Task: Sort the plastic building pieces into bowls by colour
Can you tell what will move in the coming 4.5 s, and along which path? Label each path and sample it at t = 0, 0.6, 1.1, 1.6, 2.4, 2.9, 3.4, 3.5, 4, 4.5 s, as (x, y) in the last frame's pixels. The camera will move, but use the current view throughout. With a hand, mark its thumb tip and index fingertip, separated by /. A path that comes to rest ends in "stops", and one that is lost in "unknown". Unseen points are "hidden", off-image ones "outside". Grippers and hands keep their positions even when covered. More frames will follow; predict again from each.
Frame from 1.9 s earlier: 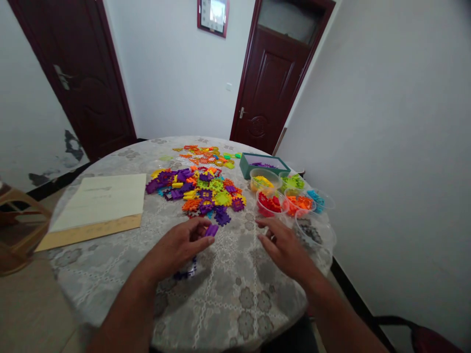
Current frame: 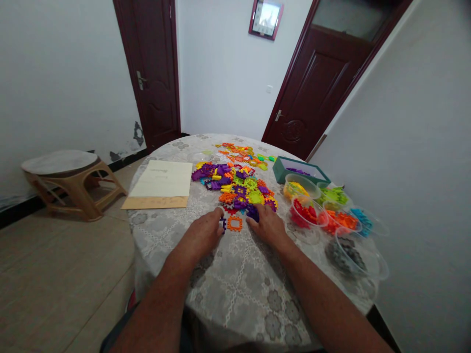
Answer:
bunch of purple gear pieces: hidden (237, 211) (241, 213) (235, 209) (239, 211) (239, 211) (240, 212) (241, 214) (226, 206) (229, 209)
left hand: (219, 230)/(225, 221) (235, 214)/(235, 206) (249, 216)/(243, 208) (237, 207)/(233, 200) (241, 216)/(238, 201) (237, 212)/(235, 200) (246, 220)/(241, 203) (249, 223)/(245, 205) (228, 211)/(225, 198) (231, 212)/(229, 201)
right hand: (250, 217)/(255, 207) (259, 226)/(260, 224) (246, 226)/(247, 223) (257, 227)/(259, 216) (260, 213)/(261, 200) (270, 209)/(271, 207) (248, 216)/(245, 206) (248, 217)/(243, 207) (247, 219)/(248, 212) (252, 212)/(253, 213)

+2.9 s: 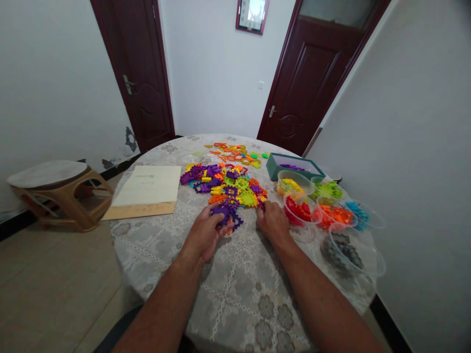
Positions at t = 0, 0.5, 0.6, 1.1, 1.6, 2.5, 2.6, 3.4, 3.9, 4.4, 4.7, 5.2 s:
bunch of purple gear pieces: (227, 215) (228, 216) (229, 218) (212, 211) (216, 213) (204, 211) (202, 210) (220, 216) (223, 213) (242, 212) (266, 208) (291, 161)
left hand: (225, 216)/(223, 204) (233, 224)/(230, 206) (237, 227)/(234, 208) (214, 216)/(211, 203) (217, 217)/(215, 205) (211, 212)/(206, 205) (207, 210)/(202, 205) (218, 203)/(219, 205) (228, 214)/(225, 204) (249, 221)/(241, 201) (250, 228)/(241, 200) (211, 211)/(210, 204)
right hand: (262, 210)/(263, 207) (237, 220)/(233, 209) (236, 220)/(231, 210) (238, 222)/(239, 214) (241, 215)/(243, 216) (240, 217)/(233, 203) (238, 219)/(230, 205) (238, 219)/(231, 213) (237, 218)/(240, 200) (240, 211)/(237, 211) (261, 203)/(260, 206) (289, 151)/(292, 151)

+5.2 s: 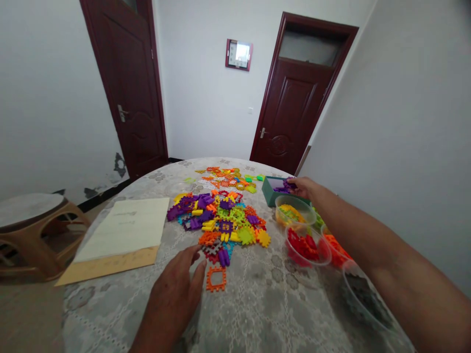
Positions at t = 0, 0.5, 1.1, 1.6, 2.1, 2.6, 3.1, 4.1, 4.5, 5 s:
orange square frame piece: (216, 278) (216, 278) (216, 278) (216, 278) (216, 278) (216, 278) hidden hidden hidden (231, 284)
small purple connector: (224, 257) (224, 257) (231, 266) (275, 224) hidden hidden hidden hidden hidden hidden
orange gear piece: (209, 238) (209, 238) (209, 238) (209, 238) (209, 238) (206, 241) (225, 282) (225, 276) (235, 280) (257, 255)
orange toothed piece: hidden hidden hidden hidden hidden hidden (241, 271) (248, 267) (240, 274) (260, 251)
left hand: (203, 261)/(201, 249) (194, 265)/(199, 250) (210, 289)/(210, 268) (210, 288)/(212, 269) (208, 284)/(211, 266) (192, 271)/(193, 255) (200, 277)/(202, 259) (222, 284)/(220, 264) (230, 286)/(233, 262) (227, 294)/(229, 288)
right hand: (286, 176)/(289, 176) (269, 182)/(272, 179) (232, 274)/(227, 263) (280, 227)/(272, 224) (289, 183)/(283, 180) (203, 252)/(200, 234) (244, 278)/(240, 279) (247, 268)/(243, 265) (239, 283)/(237, 265) (258, 256)/(262, 254)

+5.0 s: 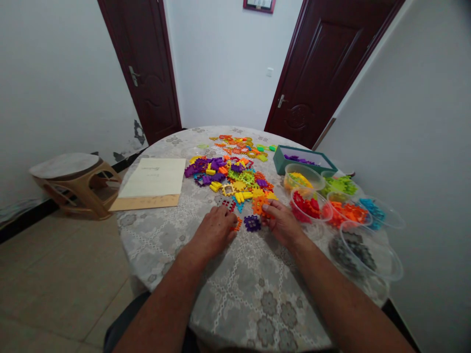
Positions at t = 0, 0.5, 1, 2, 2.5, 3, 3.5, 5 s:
orange square frame piece: (237, 225) (233, 208) (243, 215) hidden hidden hidden hidden hidden
orange gear piece: (261, 205) (258, 207) (246, 213) hidden hidden hidden hidden hidden
orange toothed piece: (263, 203) (261, 205) (249, 212) hidden hidden hidden hidden hidden
purple gear piece: (252, 224) (252, 224) (252, 224) (252, 224) (252, 224) (253, 224) (280, 174) hidden
bunch of grey gear pieces: (228, 205) (228, 205) (228, 205) (228, 205) (228, 205) (228, 205) (226, 204) (222, 215)
left hand: (233, 232)/(235, 229) (226, 202)/(231, 208) (242, 208)/(241, 214) (225, 209)/(224, 209) (225, 225)/(228, 214) (231, 231)/(234, 217) (229, 222)/(230, 222) (216, 207)/(221, 203)
right hand: (262, 206)/(265, 206) (260, 207)/(260, 207) (249, 215)/(245, 213) (365, 193)/(361, 185) (267, 234)/(260, 223) (254, 228)/(255, 218) (287, 175)/(283, 176) (230, 225)/(226, 217)

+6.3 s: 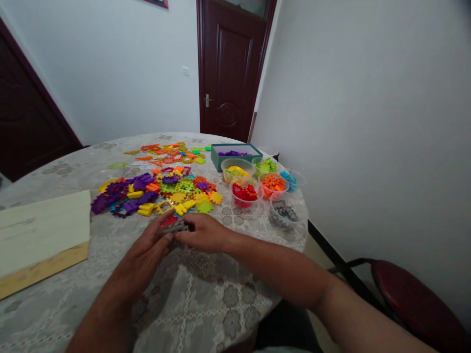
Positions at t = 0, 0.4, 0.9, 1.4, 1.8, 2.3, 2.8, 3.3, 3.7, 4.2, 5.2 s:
bunch of grey gear pieces: (175, 227) (283, 203) hidden hidden hidden hidden hidden hidden hidden hidden hidden
cluster of mixed colour pieces: (185, 195) (185, 195) (185, 195) (186, 199) (185, 207) (186, 238) (177, 242) (185, 239) (182, 236) stops
red gear piece: (169, 222) (169, 222) (169, 222) (169, 222) (157, 235) (145, 243) (128, 255) (98, 276) (89, 281) stops
small purple connector: hidden hidden hidden hidden hidden hidden hidden (208, 225) (205, 218) (207, 211) (205, 205)
left hand: (178, 232)/(175, 216) (165, 238)/(167, 229) (153, 244)/(157, 235) (168, 255)/(166, 230) (171, 254)/(166, 228) (183, 262)/(166, 234) (158, 259)/(145, 234) (187, 261)/(181, 233) (176, 251)/(172, 232) (168, 251)/(161, 237) (166, 249)/(163, 220)
right hand: (178, 236)/(175, 235) (286, 204)/(281, 194) (259, 213)/(254, 205) (183, 179)/(191, 175) (185, 193)/(189, 190) (173, 222)/(178, 213) (199, 229)/(193, 222) (212, 229)/(210, 220) (211, 223)/(204, 214) (213, 217)/(207, 206) (205, 225)/(199, 216)

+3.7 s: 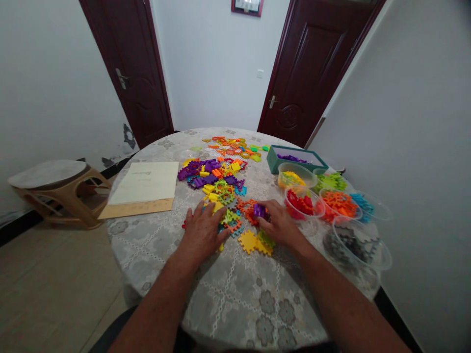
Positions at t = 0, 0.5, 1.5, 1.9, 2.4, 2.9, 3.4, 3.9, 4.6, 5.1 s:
small purple connector: (259, 211) (263, 206) (262, 199) stops
bunch of orange gear pieces: (247, 207) (247, 207) (247, 207) (247, 210) (257, 206) (236, 221) (229, 213) (221, 211) (227, 214) (224, 211)
left hand: (227, 229)/(226, 212) (221, 227)/(218, 212) (220, 224)/(224, 199) (222, 225)/(224, 204) (225, 220)/(227, 206) (240, 221)/(237, 205) (233, 215)/(229, 201) (223, 212)/(223, 201) (236, 218)/(235, 205) (225, 213)/(222, 199)
right hand: (261, 218)/(256, 207) (264, 213)/(260, 201) (255, 218)/(251, 207) (253, 222)/(251, 216) (265, 210)/(262, 209) (244, 222)/(242, 225) (261, 209)/(255, 206) (262, 212)/(260, 213) (239, 229)/(231, 225) (257, 221)/(258, 216)

